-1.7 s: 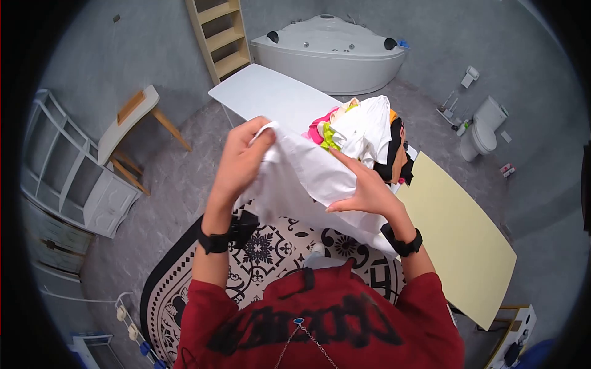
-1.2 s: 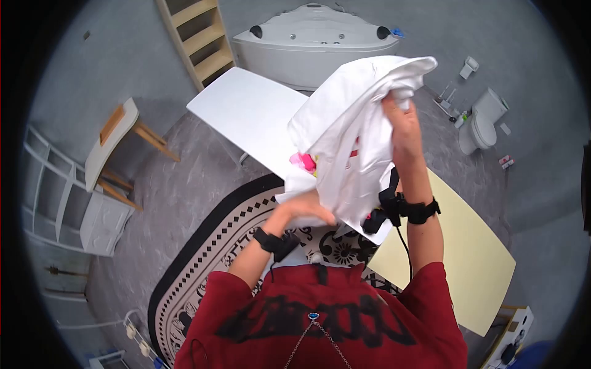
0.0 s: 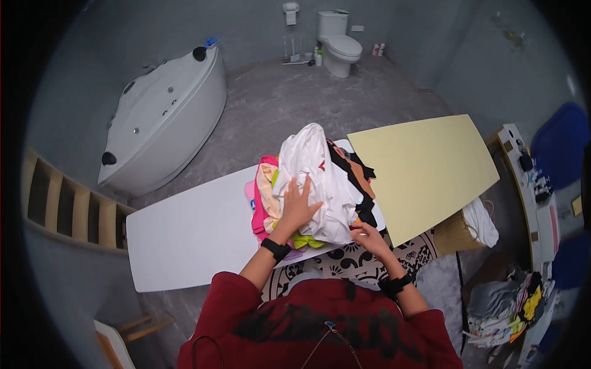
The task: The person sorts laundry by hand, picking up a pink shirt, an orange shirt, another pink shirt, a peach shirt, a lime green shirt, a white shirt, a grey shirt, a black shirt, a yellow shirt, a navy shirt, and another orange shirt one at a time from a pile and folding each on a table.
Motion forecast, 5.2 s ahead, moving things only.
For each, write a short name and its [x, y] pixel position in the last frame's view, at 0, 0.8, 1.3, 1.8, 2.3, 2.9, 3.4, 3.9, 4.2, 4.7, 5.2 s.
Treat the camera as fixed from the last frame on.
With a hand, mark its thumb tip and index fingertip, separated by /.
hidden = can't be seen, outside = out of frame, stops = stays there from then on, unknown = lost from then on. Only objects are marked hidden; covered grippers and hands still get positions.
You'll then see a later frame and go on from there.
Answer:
grey shirt: hidden [539, 313] [539, 313] [539, 313] [539, 313] [542, 317] [550, 321] hidden [541, 340] [530, 352] [526, 333]
left hand: [319, 205]/[307, 177] [442, 316]/[443, 311] [481, 301]/[481, 297] [508, 308]/[508, 306] [538, 316]/[541, 313] [545, 308]/[547, 309] unknown
right hand: [352, 236]/[351, 225] [448, 329]/[448, 326] [476, 328]/[473, 328] [492, 338]/[490, 338] [522, 335]/[522, 333] [535, 328]/[536, 330] [549, 323]/[551, 320] [547, 325]/[549, 323] [549, 321]/[550, 319] [537, 334]/[539, 330] [538, 326]/[538, 325]

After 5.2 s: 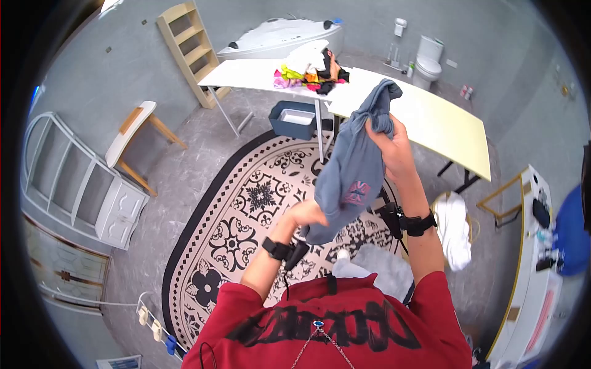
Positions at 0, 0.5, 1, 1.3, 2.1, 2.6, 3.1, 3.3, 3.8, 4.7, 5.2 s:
grey shirt: [353, 166] [296, 140] [258, 87] [255, 88] [277, 68] [278, 68] [270, 74] stops
left hand: [336, 226]/[338, 190] [301, 114]/[302, 108] [248, 54]/[250, 53] [254, 66]/[251, 65] [278, 56]/[273, 54] [277, 67]/[280, 65] [291, 116]/[297, 118] [295, 159]/[303, 165] [362, 224]/[367, 227] outside unknown
right hand: [367, 125]/[364, 119] [340, 111]/[349, 106] [254, 105]/[254, 103] [254, 88]/[253, 91] [269, 68]/[271, 70] [271, 76]/[273, 78] [285, 145]/[290, 147] [292, 183]/[296, 188] [337, 262]/[337, 263] outside outside

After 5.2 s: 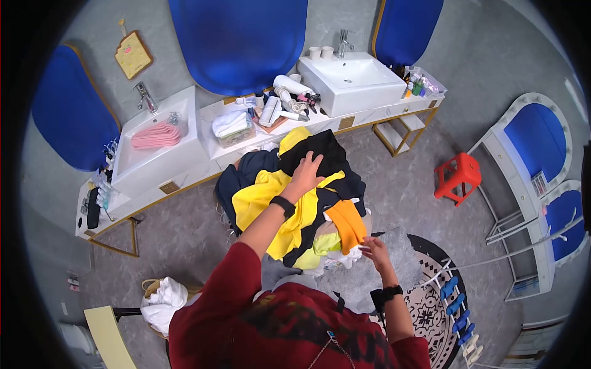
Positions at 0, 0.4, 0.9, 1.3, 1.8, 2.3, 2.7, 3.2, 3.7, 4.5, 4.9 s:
black shirt: [316, 152] [324, 149] [287, 240] [302, 348] outside hidden hidden hidden hidden hidden hidden
left hand: [321, 176]/[322, 156] [309, 156]/[309, 144] [302, 247]/[295, 214] outside unknown
right hand: [365, 240]/[362, 237] [353, 196]/[354, 191] [326, 217]/[324, 208] [342, 292]/[346, 294] outside outside unknown

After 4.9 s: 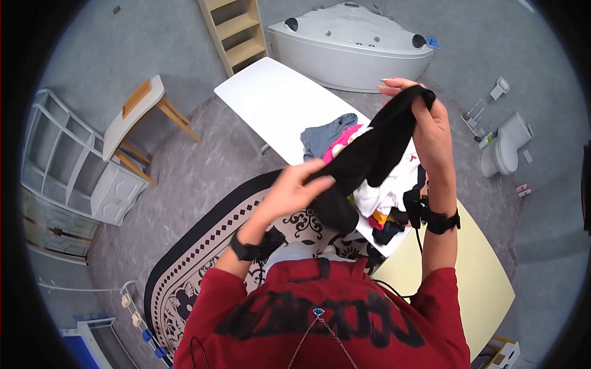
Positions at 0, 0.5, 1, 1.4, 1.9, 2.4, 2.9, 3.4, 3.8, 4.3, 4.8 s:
black shirt: [365, 161] [329, 94] [337, 113] [341, 130] [337, 138] [328, 132] stops
left hand: [331, 180]/[328, 176] [289, 98]/[295, 58] [306, 83]/[319, 72] [354, 88]/[357, 91] [333, 126]/[338, 110] [296, 301]/[305, 299] outside outside outside outside unknown
right hand: [413, 91]/[394, 85] [345, 25]/[331, 29] [392, 115]/[411, 111] [317, 122]/[324, 123] [311, 191]/[317, 189] [296, 313]/[308, 316] outside outside outside outside unknown

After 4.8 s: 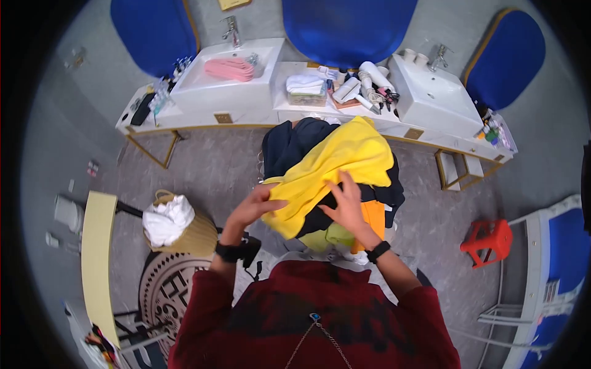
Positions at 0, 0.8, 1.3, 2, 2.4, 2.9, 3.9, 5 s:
yellow shirt: [325, 171] [284, 364] outside outside outside outside hidden outside
left hand: [285, 203]/[291, 195] outside outside outside unknown
right hand: [328, 204]/[330, 182] [280, 298]/[265, 290] outside outside outside unknown

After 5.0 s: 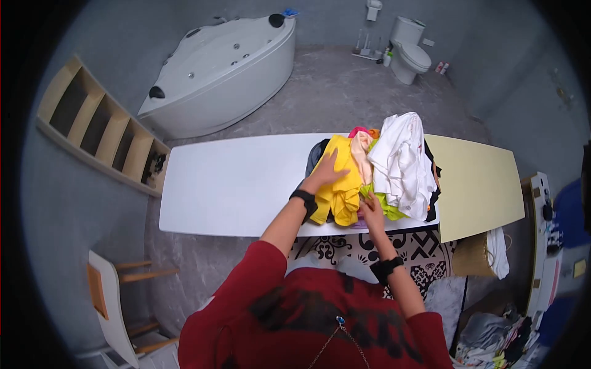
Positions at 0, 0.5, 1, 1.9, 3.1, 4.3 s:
navy shirt: [513, 350] [513, 350] [513, 350] [513, 350] [508, 361] [516, 367]
left hand: [348, 173]/[336, 149] [350, 201]/[350, 186] [377, 286]/[373, 282] [477, 322]/[475, 320] [519, 359]/[520, 362] unknown
right hand: [362, 203]/[364, 195] [372, 256]/[374, 246] [408, 331]/[405, 334] [457, 365]/[455, 364] outside outside

